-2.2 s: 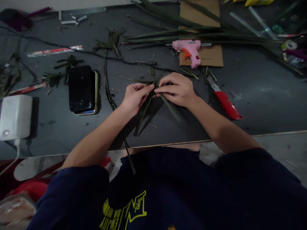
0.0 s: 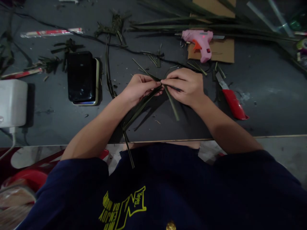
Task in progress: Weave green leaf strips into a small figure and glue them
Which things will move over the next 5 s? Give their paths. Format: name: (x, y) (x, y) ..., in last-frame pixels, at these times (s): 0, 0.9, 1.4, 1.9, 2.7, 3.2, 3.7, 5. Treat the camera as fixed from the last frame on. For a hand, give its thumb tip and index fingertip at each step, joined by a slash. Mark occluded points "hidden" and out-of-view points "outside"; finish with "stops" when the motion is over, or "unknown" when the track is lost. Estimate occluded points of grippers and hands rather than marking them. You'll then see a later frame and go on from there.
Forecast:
woven green leaf figure: (159, 86) (159, 86) (159, 87) (160, 88) (159, 88) (159, 87) (159, 88) (153, 76)
left hand: (161, 84)/(160, 87) (159, 83)/(159, 88) (161, 85)/(161, 87) (163, 87)/(161, 91) (167, 82)/(161, 88) (163, 84)/(160, 89) (161, 85)/(159, 89) (149, 69)/(148, 74)
right hand: (165, 86)/(157, 82) (162, 88)/(159, 81) (163, 86)/(159, 83) (164, 86)/(161, 85) (164, 84)/(158, 82) (164, 84)/(159, 84) (163, 84)/(159, 84) (163, 82)/(158, 68)

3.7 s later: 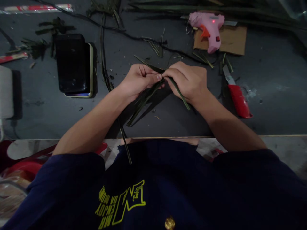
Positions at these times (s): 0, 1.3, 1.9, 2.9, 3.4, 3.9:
woven green leaf figure: (160, 80) (154, 66) (158, 69) (151, 66) (148, 65) (162, 68)
left hand: (163, 77)/(160, 81) (149, 58)/(148, 64) (160, 63)/(156, 70) unknown
right hand: (165, 75)/(160, 76) (165, 74)/(160, 57) (165, 71)/(155, 61) (176, 57)/(175, 32) (176, 58)/(172, 49) (163, 78)/(159, 66)

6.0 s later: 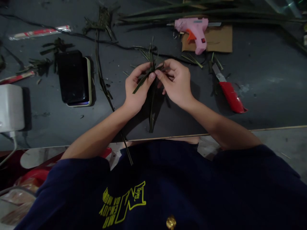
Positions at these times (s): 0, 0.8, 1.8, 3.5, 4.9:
left hand: (154, 76)/(152, 65) (154, 78)/(144, 50) (155, 83)/(148, 56) unknown
right hand: (150, 69)/(156, 71) (151, 70)/(152, 71) (149, 72)/(156, 66) (154, 74)/(154, 71) (153, 74)/(157, 72)

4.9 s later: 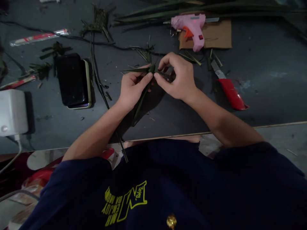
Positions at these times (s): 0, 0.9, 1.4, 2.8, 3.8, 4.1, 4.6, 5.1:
woven green leaf figure: (151, 75) (152, 77) (157, 75) (155, 81) (149, 79) (150, 79) (151, 80) (153, 80)
left hand: (155, 74)/(154, 78) (147, 67)/(148, 79) unknown
right hand: (150, 74)/(155, 71) (149, 65)/(151, 74) (156, 58)/(162, 71) (149, 76)/(152, 73) (148, 74)/(152, 77) (147, 76)/(154, 75) (147, 77)/(154, 73) (148, 75)/(156, 76)

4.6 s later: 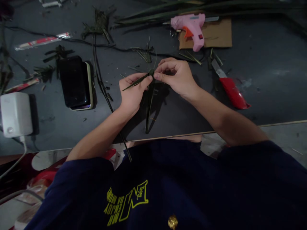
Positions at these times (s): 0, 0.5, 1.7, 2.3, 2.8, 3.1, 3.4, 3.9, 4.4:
woven green leaf figure: (152, 80) (154, 80) (141, 72) (153, 76) (149, 74) (149, 74) (151, 76) (147, 74) (151, 76)
left hand: (151, 75)/(151, 76) (155, 75)/(152, 74) (133, 64)/(132, 69) (152, 73)/(148, 75) (147, 70)/(144, 74) (146, 70)/(143, 74) (153, 72)/(148, 75) (146, 68)/(141, 73) (153, 70)/(148, 73)
right hand: (148, 77)/(155, 73) (148, 76)/(157, 77) (157, 66)/(159, 68) (152, 58)/(152, 65) (148, 72)/(147, 67) (148, 71)/(149, 69) (145, 67)/(156, 63) (146, 70)/(152, 73) (146, 74)/(151, 73)

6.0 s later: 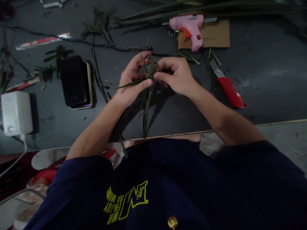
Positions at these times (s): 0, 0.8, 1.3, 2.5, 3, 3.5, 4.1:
left hand: (154, 79)/(141, 54) (152, 79)/(142, 54) (152, 81)/(142, 56) (145, 68)/(152, 63) (146, 76)/(151, 63) (154, 76)/(150, 60) (147, 74)/(151, 65)
right hand: (148, 78)/(153, 75) (144, 76)/(152, 72) (144, 70)/(152, 74) (146, 64)/(155, 75) (150, 75)/(157, 77) (143, 72)/(155, 79) (149, 69)/(160, 78)

